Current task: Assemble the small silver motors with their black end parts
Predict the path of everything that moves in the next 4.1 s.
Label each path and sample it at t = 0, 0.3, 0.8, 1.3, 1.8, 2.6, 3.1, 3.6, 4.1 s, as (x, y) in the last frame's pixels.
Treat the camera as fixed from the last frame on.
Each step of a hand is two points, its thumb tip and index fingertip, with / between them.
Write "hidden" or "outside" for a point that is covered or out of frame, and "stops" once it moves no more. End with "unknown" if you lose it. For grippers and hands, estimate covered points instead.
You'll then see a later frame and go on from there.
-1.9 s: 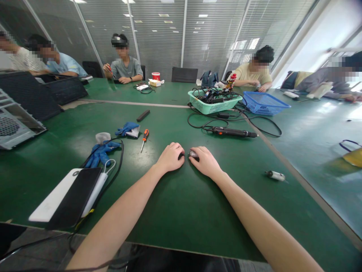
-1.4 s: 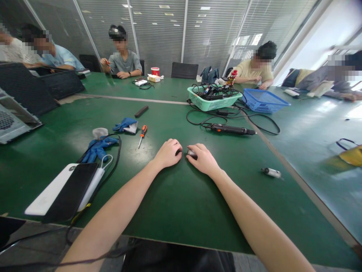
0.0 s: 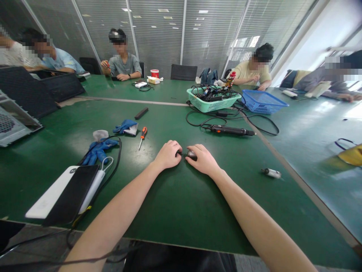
larger silver cylindrical motor: (191, 154) (186, 156) (189, 154) (215, 154) (233, 152) stops
right hand: (188, 158)/(186, 149) (183, 158)/(183, 155) (188, 155)/(188, 155) (212, 154)/(210, 153) (230, 153)/(229, 152) (227, 154)/(229, 153) (231, 151)/(230, 151) (228, 152)/(231, 153) (230, 152)/(227, 152)

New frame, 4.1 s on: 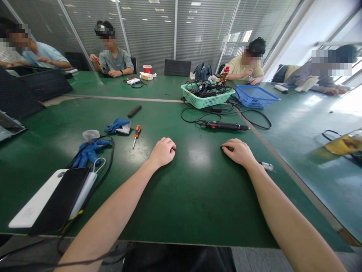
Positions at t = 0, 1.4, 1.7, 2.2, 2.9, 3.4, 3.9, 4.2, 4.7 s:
larger silver cylindrical motor: (230, 149) (237, 154) (202, 154) (185, 153) (187, 153) stops
smaller silver motor with shaft: (267, 166) (245, 159) (208, 158) (192, 157) (195, 160) (190, 162) (188, 159) stops
left hand: (171, 150)/(175, 151) (170, 150)/(174, 151) (170, 150)/(174, 151) (175, 155)/(179, 152) (181, 157)/(181, 152) stops
right hand: (224, 148)/(222, 148) (236, 159)/(236, 149) (202, 158)/(199, 150) (186, 157)/(185, 148) (195, 164)/(193, 160) (190, 166)/(187, 162) (204, 142)/(192, 151) (202, 145)/(191, 153) (221, 148)/(178, 165)

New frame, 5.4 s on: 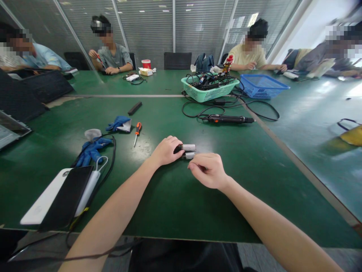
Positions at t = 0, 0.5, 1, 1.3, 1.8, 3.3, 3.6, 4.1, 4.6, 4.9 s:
left hand: (183, 152)/(183, 148) (183, 152)/(183, 147) (182, 152)/(182, 148) (181, 149)/(182, 146) (183, 150)/(184, 147) (181, 151)/(183, 147) (179, 147)/(180, 147) (177, 147)/(177, 149) stops
right hand: (191, 165)/(192, 173) (194, 159)/(193, 165) (190, 157)/(186, 149) (189, 159)/(187, 152) (189, 163)/(187, 162) (188, 161)/(185, 158) (189, 161)/(185, 158) (190, 158)/(185, 156) (192, 155)/(187, 154) (193, 157)/(189, 154)

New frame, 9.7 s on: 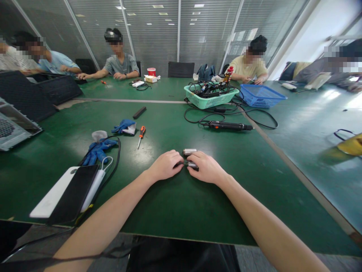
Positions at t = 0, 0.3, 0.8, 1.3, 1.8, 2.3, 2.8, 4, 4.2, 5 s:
left hand: (182, 165)/(182, 165) (182, 166)/(182, 165) (181, 166)/(182, 165) (182, 166)/(182, 165) (182, 166)/(181, 165) (182, 166)/(181, 165) (177, 157)/(176, 158) (180, 153)/(181, 151) stops
right hand: (190, 167)/(188, 163) (191, 168)/(188, 163) (191, 168)/(188, 162) (191, 167)/(188, 161) (193, 167)/(188, 162) (192, 169)/(188, 163) (197, 156)/(194, 152) (189, 152)/(188, 149) stops

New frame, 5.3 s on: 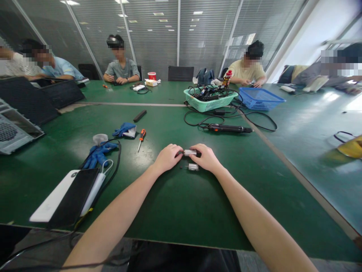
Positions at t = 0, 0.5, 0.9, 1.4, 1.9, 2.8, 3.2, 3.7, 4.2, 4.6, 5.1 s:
left hand: (182, 155)/(183, 154) (182, 155)/(183, 154) (182, 155)/(182, 155) (180, 155)/(181, 155) (179, 155)/(180, 155) (179, 156)/(179, 156) (178, 153)/(178, 154) (176, 150)/(174, 155) stops
right hand: (191, 155)/(189, 151) (191, 155)/(189, 151) (191, 155)/(189, 151) (192, 155)/(190, 151) (194, 155)/(191, 151) (194, 155)/(192, 151) (194, 155)/(191, 150) (200, 149)/(198, 149) (188, 163)/(186, 161) (182, 170)/(179, 167) (182, 168)/(181, 169)

